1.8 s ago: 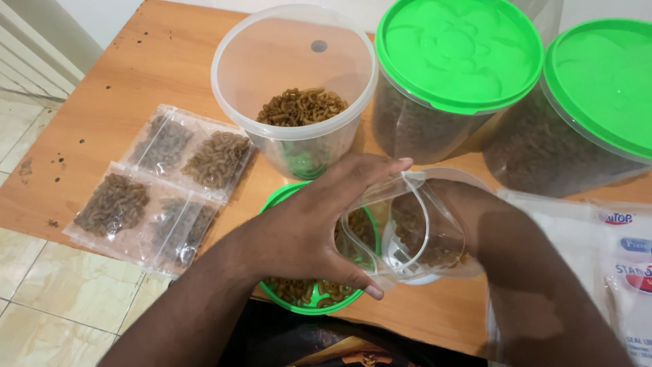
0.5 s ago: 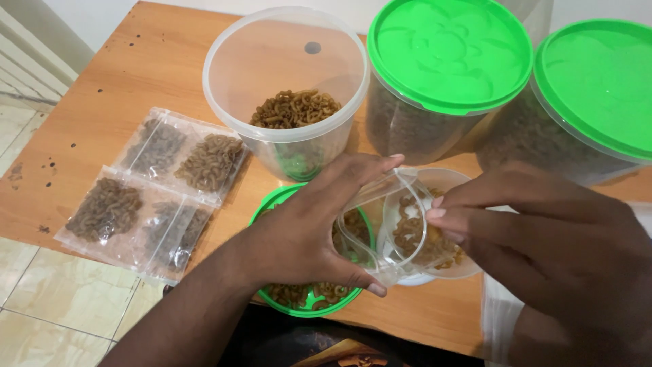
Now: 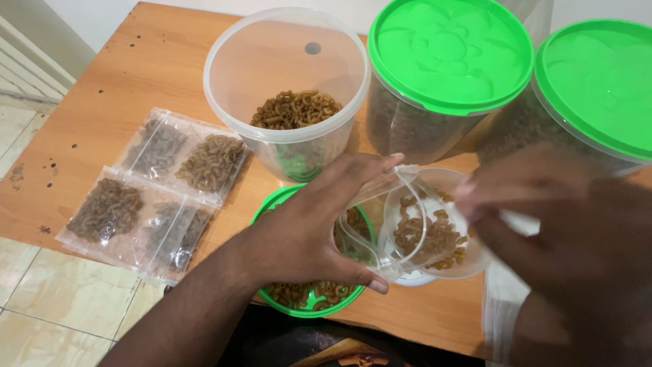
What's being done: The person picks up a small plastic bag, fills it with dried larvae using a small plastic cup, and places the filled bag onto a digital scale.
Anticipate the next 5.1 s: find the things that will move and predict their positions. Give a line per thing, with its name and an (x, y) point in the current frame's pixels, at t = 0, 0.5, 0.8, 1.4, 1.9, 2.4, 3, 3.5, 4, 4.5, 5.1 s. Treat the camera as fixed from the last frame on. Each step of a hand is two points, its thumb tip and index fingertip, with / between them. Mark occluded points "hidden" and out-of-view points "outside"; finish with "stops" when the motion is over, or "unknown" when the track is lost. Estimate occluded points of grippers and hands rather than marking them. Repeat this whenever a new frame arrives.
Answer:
clear plastic zip pouch: (388, 223) (390, 222) (389, 223) (389, 223) (388, 225) (387, 220) (390, 213) (387, 210) stops
left hand: (383, 294)/(397, 159) (381, 294)/(395, 159) (381, 295)/(395, 161) (380, 295)/(395, 160) (379, 296)/(395, 161) (381, 293)/(393, 159) (391, 284)/(398, 154) (388, 278)/(393, 156) (390, 278)/(392, 155) (387, 278)/(388, 155) (387, 273)/(389, 155)
right hand: (467, 202)/(455, 200) (377, 245)/(375, 227) (302, 249)/(310, 237) (400, 232)/(418, 229) (398, 210)/(401, 215) (413, 212)/(390, 213) (466, 224)/(435, 219) (470, 181)/(465, 181) (396, 239)/(404, 231) (400, 231)/(403, 227) (401, 229)/(400, 226)

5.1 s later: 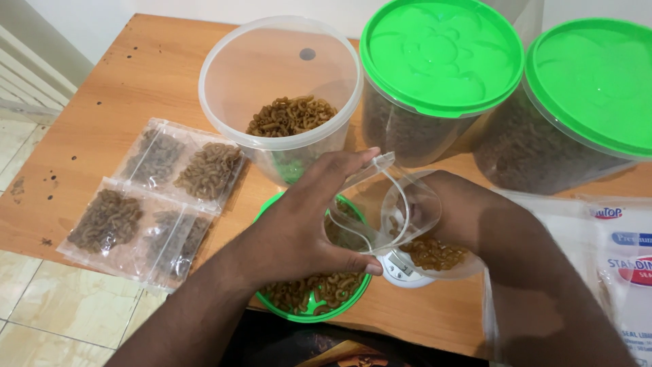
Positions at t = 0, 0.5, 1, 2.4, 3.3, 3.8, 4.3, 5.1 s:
clear plastic zip pouch: (378, 206) (377, 209) (380, 213) (376, 207) (375, 210) (375, 218) (379, 221) (373, 213)
left hand: (381, 273)/(379, 156) (382, 277)/(380, 155) (385, 282)/(384, 159) (379, 276)/(378, 155) (378, 276)/(377, 157) (375, 283)/(378, 161) (376, 290)/(382, 163) (373, 285)/(375, 160)
right hand: (396, 229)/(395, 226) (455, 165)/(449, 164) (410, 227)/(413, 216) (392, 237)/(396, 227) (399, 230)/(403, 228) (432, 187)/(432, 181) (436, 215)/(430, 208) (393, 245)/(404, 230)

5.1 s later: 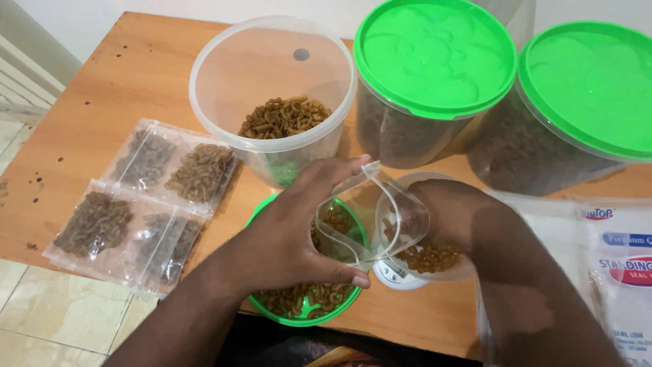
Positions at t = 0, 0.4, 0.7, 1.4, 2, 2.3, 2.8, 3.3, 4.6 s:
right hand: (388, 247)/(398, 232) (385, 229)/(401, 231) (380, 221)/(403, 231) (424, 226)/(433, 227) (427, 231)/(420, 232) (429, 225)/(425, 226) (432, 219)/(429, 222) (410, 258)/(400, 226) (389, 236)/(402, 234)

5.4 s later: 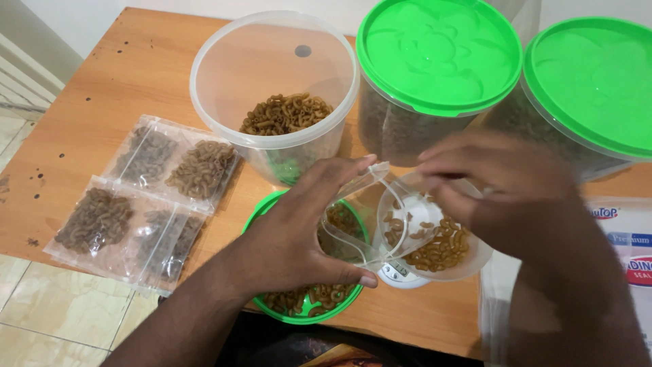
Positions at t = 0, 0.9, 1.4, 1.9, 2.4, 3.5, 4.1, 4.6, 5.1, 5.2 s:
right hand: (428, 183)/(419, 169) (426, 228)/(429, 227) (415, 257)/(394, 206) (391, 245)/(399, 237) (385, 241)/(395, 234) (411, 192)/(404, 187) (418, 228)/(410, 219) (438, 175)/(429, 168) (456, 114)/(470, 118) (453, 120)/(463, 120)

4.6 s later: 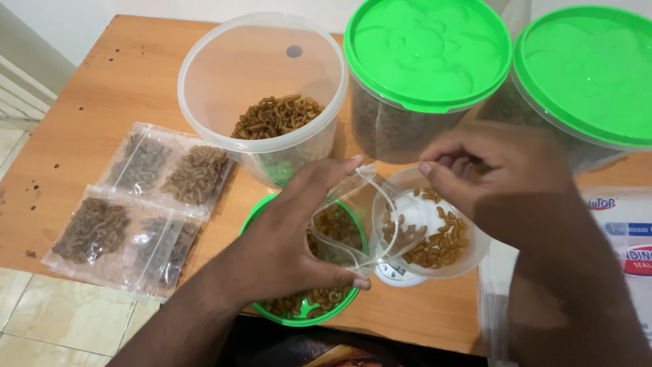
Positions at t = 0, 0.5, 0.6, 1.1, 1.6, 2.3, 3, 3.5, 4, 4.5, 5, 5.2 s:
clear plastic zip pouch: (362, 219) (355, 216) (354, 219) (344, 226) (340, 227) (326, 235) (327, 229) (332, 230) (343, 230) (340, 223) stops
left hand: (367, 290)/(360, 165) (361, 287)/(358, 158) (357, 289)/(357, 159) (347, 298)/(349, 165) (344, 301)/(348, 168) (333, 309)/(335, 171) (336, 298)/(325, 164) (341, 301)/(329, 168) (355, 307)/(351, 170) (352, 296)/(346, 165) (349, 292)/(339, 161) (348, 294)/(338, 160)
right hand: (429, 171)/(421, 164) (445, 109)/(459, 112) (443, 115)/(452, 115) (435, 232)/(426, 199) (432, 250)/(427, 249) (438, 237)/(433, 234) (437, 243)/(430, 237) (440, 239)/(433, 237) (437, 224)/(446, 214) (435, 203)/(441, 185) (403, 255)/(402, 238) (407, 243)/(408, 247)

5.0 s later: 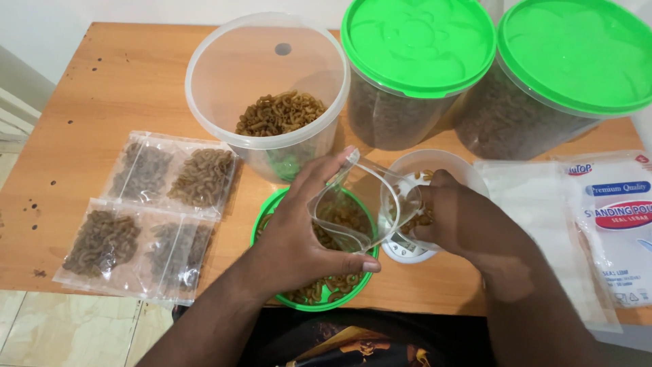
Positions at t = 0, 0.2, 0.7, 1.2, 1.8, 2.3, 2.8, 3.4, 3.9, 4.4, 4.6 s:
clear plastic zip pouch: (359, 204) (358, 204) (359, 204) (361, 205) (371, 208) (372, 213) (366, 241) (362, 220) (361, 216) (385, 212) (392, 212)
left hand: (377, 267)/(353, 150) (376, 269)/(352, 149) (378, 269)/(353, 149) (377, 269)/(353, 149) (387, 274)/(369, 152) (383, 279)/(367, 156) (372, 300)/(367, 184) (371, 280)/(355, 158) (375, 282)/(355, 157) (396, 279)/(378, 150) (402, 276)/(389, 152)
right hand: (410, 234)/(406, 219) (412, 222)/(413, 227) (428, 216)/(420, 223) (420, 217)/(426, 212) (470, 189)/(472, 172) (456, 176)/(467, 165) (413, 233)/(411, 225) (431, 216)/(442, 225) (442, 221)/(435, 223) (496, 198)/(504, 183) (470, 220)/(452, 207)

